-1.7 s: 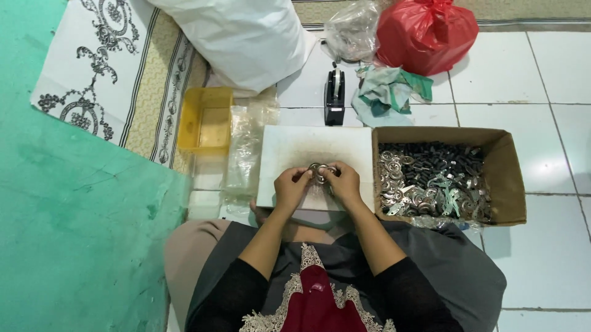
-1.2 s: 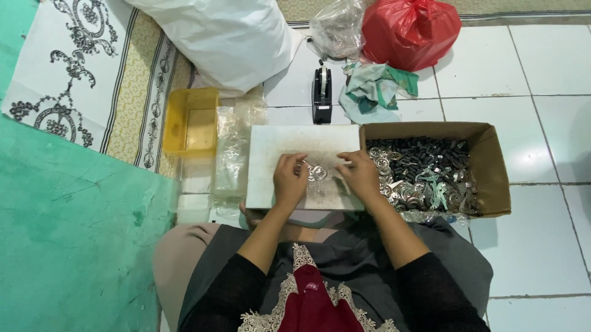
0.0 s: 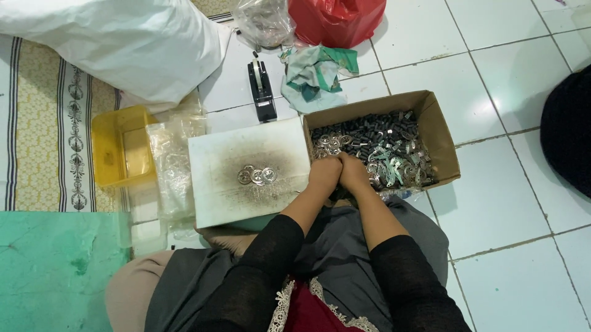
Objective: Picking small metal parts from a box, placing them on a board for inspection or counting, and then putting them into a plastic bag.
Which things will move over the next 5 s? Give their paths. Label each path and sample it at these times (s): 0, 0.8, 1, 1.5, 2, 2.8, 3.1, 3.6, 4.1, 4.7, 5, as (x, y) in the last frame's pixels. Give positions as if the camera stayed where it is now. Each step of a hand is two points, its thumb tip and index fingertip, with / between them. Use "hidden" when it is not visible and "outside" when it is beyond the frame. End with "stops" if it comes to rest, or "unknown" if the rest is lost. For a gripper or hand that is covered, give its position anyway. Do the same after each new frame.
bunch of round silver metal parts: hidden (344, 143) (341, 142) (336, 146) (316, 155) (259, 173) stops
left hand: (330, 168)/(332, 170) (332, 150)/(329, 135) (333, 150)/(326, 136) (333, 154)/(325, 141) (312, 156)/(304, 146) (238, 181)/(239, 169) (234, 182)/(230, 165) (325, 176)/(329, 171) (330, 162)/(330, 142) (329, 153)/(331, 155) (334, 150)/(339, 141)
right hand: (338, 166)/(336, 159) (355, 149)/(360, 138) (350, 148)/(356, 139) (351, 142)/(351, 141) (328, 149)/(326, 152) (268, 169)/(274, 163) (266, 172)/(273, 158) (339, 168)/(336, 157) (337, 165)/(334, 146) (338, 163)/(336, 152) (339, 156)/(341, 144)

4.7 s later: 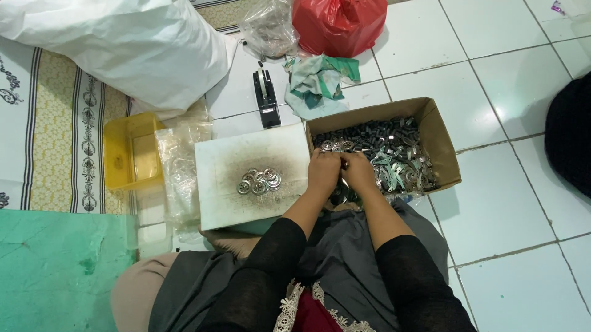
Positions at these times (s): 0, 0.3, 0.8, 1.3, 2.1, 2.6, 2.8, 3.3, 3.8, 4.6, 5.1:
bunch of round silver metal parts: hidden (341, 158) (345, 153) (326, 160) (251, 190) (255, 185) hidden hidden hidden hidden hidden
bunch of round silver metal parts: hidden hidden hidden hidden hidden hidden hidden hidden hidden (345, 154) (317, 155)
left hand: (331, 160)/(334, 162) (337, 157)/(341, 148) (342, 154)/(337, 146) (319, 160)/(315, 158) (245, 191)/(242, 189) (245, 186)/(242, 179) (270, 175)/(270, 168) (337, 173)/(340, 174) (332, 173)/(333, 175) (339, 152)/(333, 152) (318, 153)/(309, 154)
right hand: (340, 170)/(339, 159) (341, 162)/(343, 151) (345, 156)/(347, 143) (320, 168)/(324, 149) (259, 189)/(258, 180) (273, 178)/(272, 164) (310, 162)/(305, 150) (344, 168)/(341, 157) (335, 169)/(332, 163) (352, 147)/(356, 139) (319, 158)/(327, 139)

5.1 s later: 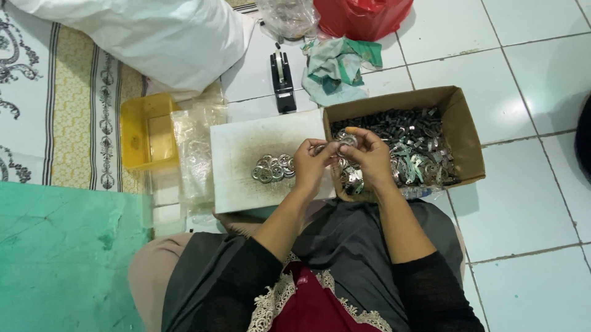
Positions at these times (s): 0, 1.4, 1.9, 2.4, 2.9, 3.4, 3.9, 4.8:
bunch of round silver metal parts: (335, 145) (269, 163) hidden hidden hidden hidden hidden hidden
bunch of round silver metal parts: hidden hidden hidden hidden hidden (358, 137) (358, 139) (340, 148)
left hand: (336, 142)/(326, 143) (253, 167)/(256, 159) (323, 160)/(327, 152) (353, 159)/(352, 155) (353, 151)/(352, 157) (359, 143)/(350, 141) (352, 140)/(351, 135) (340, 149)/(328, 140)
right hand: (338, 148)/(347, 128) (280, 162)/(280, 147) (348, 144)/(345, 134) (365, 162)/(357, 149) (361, 153)/(359, 147) (364, 142)/(366, 130) (362, 140)/(365, 132) (345, 144)/(353, 130)

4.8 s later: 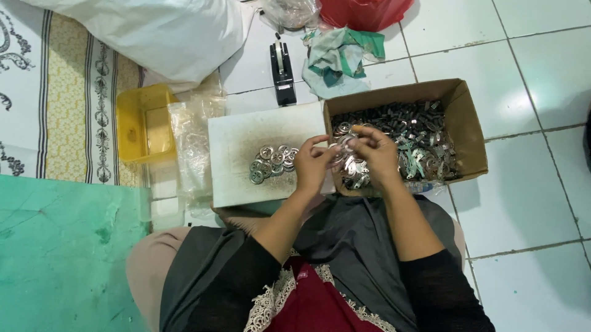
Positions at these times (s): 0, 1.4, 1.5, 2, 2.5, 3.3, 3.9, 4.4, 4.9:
bunch of round silver metal parts: (342, 146) (263, 152) (263, 150) hidden hidden hidden hidden hidden hidden
left hand: (341, 148)/(329, 138) (249, 160)/(250, 151) (249, 159)/(251, 150) (328, 148)/(331, 139) (343, 162)/(340, 158) (347, 151)/(345, 148) (347, 140)/(347, 133) (355, 140)/(348, 128) (354, 143)/(348, 130)
right hand: (347, 143)/(354, 128) (271, 151)/(267, 140) (273, 151)/(269, 140) (353, 133)/(348, 123) (355, 149)/(347, 135) (347, 149)/(345, 146) (368, 140)/(368, 126) (371, 137)/(383, 119) (367, 137)/(375, 118)

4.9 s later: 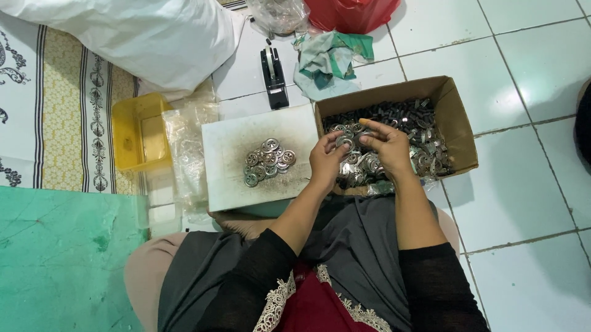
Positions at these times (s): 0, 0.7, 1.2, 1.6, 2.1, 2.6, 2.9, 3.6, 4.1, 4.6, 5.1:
bunch of round silver metal parts: (354, 140) (347, 142) (341, 143) (316, 151) (260, 150) (253, 156) (251, 158) hidden hidden hidden hidden
small clear plastic bag: hidden hidden hidden hidden hidden hidden hidden hidden hidden (162, 184) (175, 189)
left hand: (346, 144)/(340, 131) (346, 146)/(335, 136) (330, 148)/(326, 135) (304, 158)/(297, 147) (252, 158)/(240, 148) (238, 162)/(242, 153) (229, 160)/(231, 152) (163, 193)/(159, 183) (169, 194)/(163, 180) (160, 189)/(159, 187) (185, 200)/(162, 189)
right hand: (358, 138)/(365, 119) (353, 140)/(363, 119) (348, 141)/(358, 120) (321, 150)/(329, 129) (267, 151)/(271, 134) (265, 154)/(261, 141) (274, 143)/(269, 134) (184, 196)/(173, 190) (183, 184)/(177, 171) (175, 186)/(162, 173) (181, 180)/(186, 177)

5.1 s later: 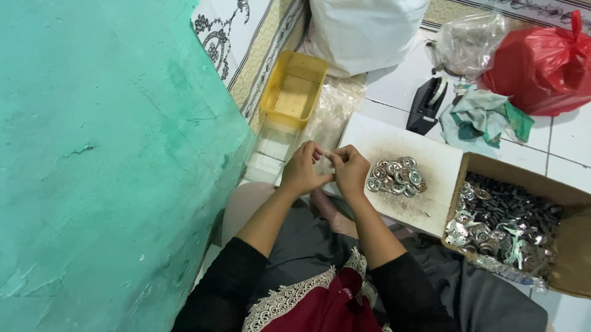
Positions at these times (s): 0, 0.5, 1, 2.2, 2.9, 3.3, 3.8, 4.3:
small clear plastic bag: (323, 160) (350, 170) (389, 212) (372, 204) (351, 174) (382, 188) (391, 190) (386, 197)
left hand: (333, 177)/(320, 156) (353, 176)/(348, 180) (392, 230)/(375, 225) (354, 204)/(365, 188) (339, 177)/(344, 174) (376, 192)/(374, 187) (379, 185)/(385, 179) (384, 190)/(388, 177)
right hand: (327, 155)/(333, 155) (345, 190)/(357, 169) (397, 214)/(408, 203) (376, 214)/(388, 184) (405, 186)/(412, 170) (401, 197)/(402, 173) (416, 185)/(411, 177) (400, 185)/(420, 164)

